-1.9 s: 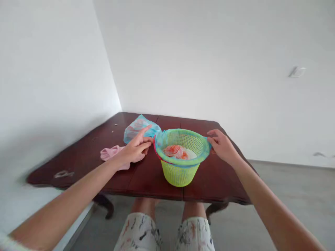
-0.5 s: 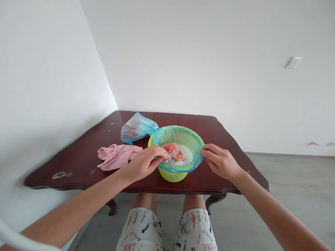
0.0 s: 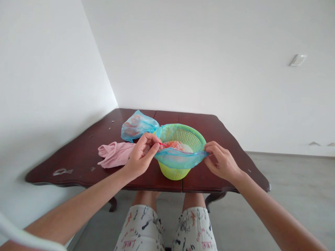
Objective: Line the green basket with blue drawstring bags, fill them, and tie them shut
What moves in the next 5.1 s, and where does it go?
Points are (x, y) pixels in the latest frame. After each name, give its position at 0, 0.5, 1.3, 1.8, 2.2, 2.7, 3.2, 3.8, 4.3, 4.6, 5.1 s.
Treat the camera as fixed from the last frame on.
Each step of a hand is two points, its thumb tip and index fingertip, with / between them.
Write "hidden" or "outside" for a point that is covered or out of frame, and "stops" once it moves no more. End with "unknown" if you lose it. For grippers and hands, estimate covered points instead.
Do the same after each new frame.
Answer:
blue drawstring bag: (180, 151) (179, 150) (176, 147) (176, 146) (177, 145) (178, 144) (180, 140) (177, 140) (179, 144) (182, 144) (185, 148)
left hand: (158, 144)/(157, 144) (156, 154)/(153, 156) (145, 130)/(146, 140) (149, 136)/(144, 144) (150, 130)/(147, 129) (144, 127)/(149, 122) (154, 121)/(161, 112) (140, 120)/(144, 114) (139, 113)/(139, 122) (160, 96)/(165, 103) (201, 99)/(198, 101)
right hand: (208, 155)/(206, 156) (210, 146)/(206, 145) (199, 134)/(203, 134) (201, 131)/(200, 127) (196, 125)/(196, 127) (195, 122)/(198, 123) (202, 116)/(205, 117) (217, 121)/(224, 126) (229, 117)/(232, 132) (219, 111)/(213, 105) (203, 107)/(200, 97)

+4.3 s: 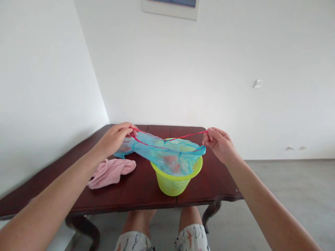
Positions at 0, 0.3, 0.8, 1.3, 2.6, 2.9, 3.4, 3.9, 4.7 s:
blue drawstring bag: (171, 153) (173, 153) (175, 156) (174, 156) (175, 159) (176, 156) (177, 158) (175, 157) (182, 118)
left hand: (135, 129)/(135, 136) (154, 115)/(158, 120) (185, 118)/(183, 118) unknown
right hand: (207, 129)/(212, 141) (199, 125)/(195, 121) (187, 122)/(184, 115) (182, 124)/(176, 122) (176, 132)/(175, 142) (186, 125)/(185, 132) (185, 130)/(183, 136) (174, 156)/(173, 146) (179, 92)/(180, 85)

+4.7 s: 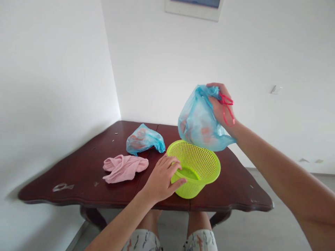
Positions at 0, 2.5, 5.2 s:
blue drawstring bag: (203, 121) (188, 137) (188, 137)
pink cloth: (124, 168) (182, 162) hidden
left hand: (187, 179)/(183, 172) (186, 179)/(174, 161) (187, 181)/(175, 166)
right hand: (206, 95)/(207, 88) (180, 166)/(178, 163) unknown

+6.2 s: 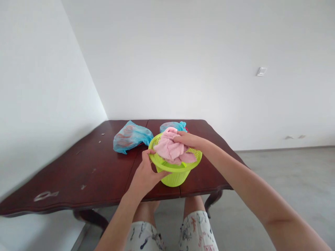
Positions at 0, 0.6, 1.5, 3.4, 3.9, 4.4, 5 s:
blue drawstring bag: (131, 137) (131, 137) (131, 137) (119, 144) (107, 147) (154, 248) outside
pink cloth: (172, 147) (207, 117) (199, 141) (203, 145) stops
left hand: (169, 169)/(154, 155) (151, 172)/(140, 156) (147, 172)/(147, 166) (129, 147)/(126, 148) (89, 136)/(87, 143) unknown
right hand: (169, 142)/(171, 141) (213, 114)/(208, 112) (196, 145)/(203, 139) (207, 144)/(206, 143) (227, 190)/(222, 186) (180, 238)/(185, 199) (172, 217)/(177, 194)

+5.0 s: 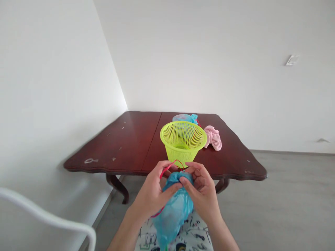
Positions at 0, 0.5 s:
blue drawstring bag: (173, 208) (176, 216)
left hand: (180, 185)/(175, 165) (170, 175)/(170, 176)
right hand: (181, 177)/(185, 165) (196, 173)/(194, 169)

